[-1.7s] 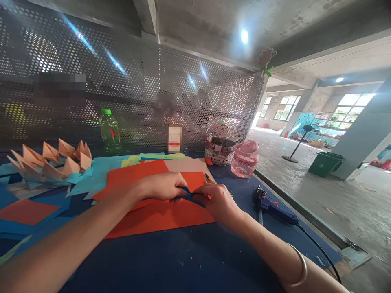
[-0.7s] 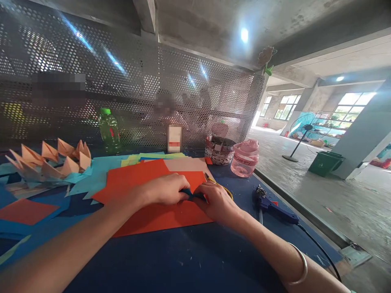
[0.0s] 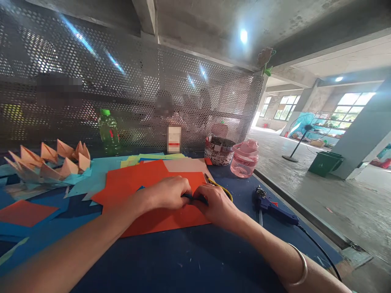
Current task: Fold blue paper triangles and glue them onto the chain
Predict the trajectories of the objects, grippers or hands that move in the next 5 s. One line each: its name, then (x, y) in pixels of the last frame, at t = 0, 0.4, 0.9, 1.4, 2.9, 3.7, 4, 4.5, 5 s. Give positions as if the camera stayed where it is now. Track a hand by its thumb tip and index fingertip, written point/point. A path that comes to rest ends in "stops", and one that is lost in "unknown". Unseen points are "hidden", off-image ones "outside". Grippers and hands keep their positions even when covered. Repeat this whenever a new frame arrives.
blue folded paper triangle chain: (190, 197) (189, 195) (189, 193) (189, 194) (189, 194) (190, 195) (156, 190) (190, 195) (170, 186)
left hand: (185, 201)/(182, 208) (183, 199)/(181, 206) (184, 199)/(184, 206) (183, 198)/(183, 205) (184, 200)/(182, 202) (186, 200)/(188, 202) (187, 203)/(190, 204) (185, 200)/(188, 200) (174, 172)/(172, 172)
right hand: (194, 202)/(193, 202) (193, 204)/(192, 199) (196, 201)/(193, 197) (197, 202)/(192, 197) (192, 204)/(190, 192) (194, 204)/(189, 193) (198, 205)/(191, 193) (199, 204)/(190, 185) (202, 195)/(196, 178)

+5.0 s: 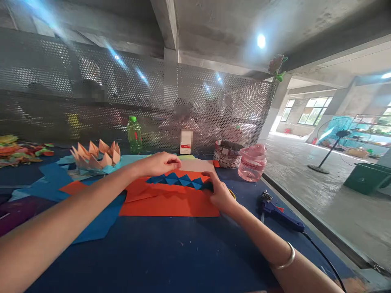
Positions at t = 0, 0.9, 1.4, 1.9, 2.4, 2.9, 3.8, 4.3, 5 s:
blue folded paper triangle chain: (179, 181) (174, 188) (172, 182) (172, 182) (171, 181) (172, 181) (168, 182) (160, 189) (160, 189)
left hand: (182, 168)/(182, 169) (158, 195)/(156, 189) (154, 188)/(153, 186) (155, 187)/(151, 188) (151, 179)/(151, 180) (151, 180)/(149, 180) (147, 185)/(142, 180) (123, 185)/(120, 181) (94, 216)/(105, 201)
right hand: (206, 191)/(202, 175) (200, 194)/(196, 180) (198, 197)/(197, 180) (204, 191)/(199, 179) (202, 188)/(200, 179) (201, 189)/(200, 179) (200, 190)/(201, 179) (200, 192)/(199, 181) (200, 196)/(195, 186)

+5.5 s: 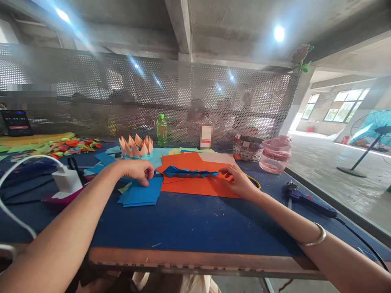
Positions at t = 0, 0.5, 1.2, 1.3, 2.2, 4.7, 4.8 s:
blue folded paper triangle chain: (191, 173) (191, 172) (197, 178) (197, 178) (191, 168) (171, 162) (171, 162)
left hand: (146, 185)/(148, 180) (170, 176)/(169, 168) (174, 169)/(176, 165) (176, 169)/(176, 165) (172, 165)/(168, 164) (199, 169)/(197, 167) unknown
right hand: (225, 181)/(219, 173) (224, 181)/(219, 173) (223, 182)/(218, 173) (222, 182)/(219, 172) (221, 180)/(220, 170) (208, 177)/(203, 164) (209, 177)/(202, 165)

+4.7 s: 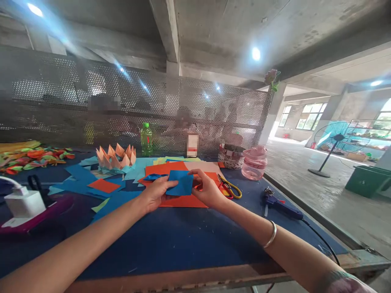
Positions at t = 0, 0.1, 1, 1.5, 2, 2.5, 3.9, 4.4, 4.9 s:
small blue paper sheet: (180, 183) (180, 182) (184, 175) (181, 180) (180, 181) stops
right hand: (193, 190)/(188, 176) (194, 189)/(187, 178) (191, 175)/(197, 179) (188, 178)/(195, 182) (187, 180)/(191, 175) (187, 181)/(192, 185) (187, 182)/(195, 187) (184, 185)/(189, 187) (181, 190)/(184, 186)

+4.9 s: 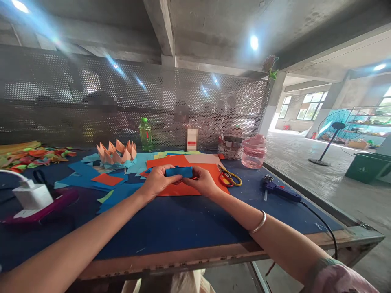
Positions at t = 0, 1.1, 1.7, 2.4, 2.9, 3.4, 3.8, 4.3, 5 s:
left hand: (186, 176)/(181, 174) (183, 175)/(176, 173) (184, 179)/(179, 175) (182, 177)/(173, 170) (186, 183)/(177, 184) (182, 179)/(172, 183) (182, 181)/(172, 182) (178, 177)/(167, 178) (184, 180)/(176, 182)
right hand: (181, 180)/(184, 176) (183, 174)/(185, 171) (183, 178)/(185, 171) (187, 176)/(190, 169) (184, 180)/(186, 172) (185, 177)/(188, 170) (186, 177)/(188, 170) (195, 170)/(196, 165) (186, 179)/(187, 166)

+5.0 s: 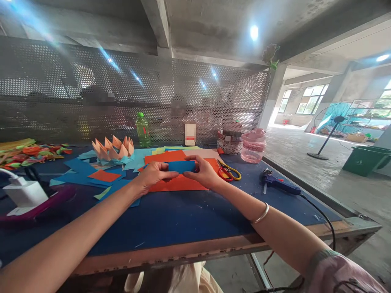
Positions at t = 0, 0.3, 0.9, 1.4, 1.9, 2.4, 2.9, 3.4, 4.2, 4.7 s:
small blue paper sheet: (181, 167) (176, 164) (179, 168) (179, 169) (183, 167) (178, 175) (177, 176) (176, 175) (177, 174) (175, 168)
left hand: (181, 175)/(174, 177) (177, 172)/(171, 174) (179, 176)/(174, 176) (179, 176)/(173, 178) (171, 163)/(168, 166) (176, 170)/(179, 173) (176, 170)/(179, 174) (175, 171)/(179, 173) (180, 178)/(182, 175) (179, 176)/(179, 174)
right hand: (184, 174)/(185, 161) (189, 170)/(190, 158) (183, 175)/(186, 162) (184, 175)/(186, 162) (189, 171)/(189, 159) (186, 177)/(184, 165) (185, 177)/(181, 165) (185, 175)/(183, 163) (185, 176)/(182, 163) (177, 186)/(175, 185)

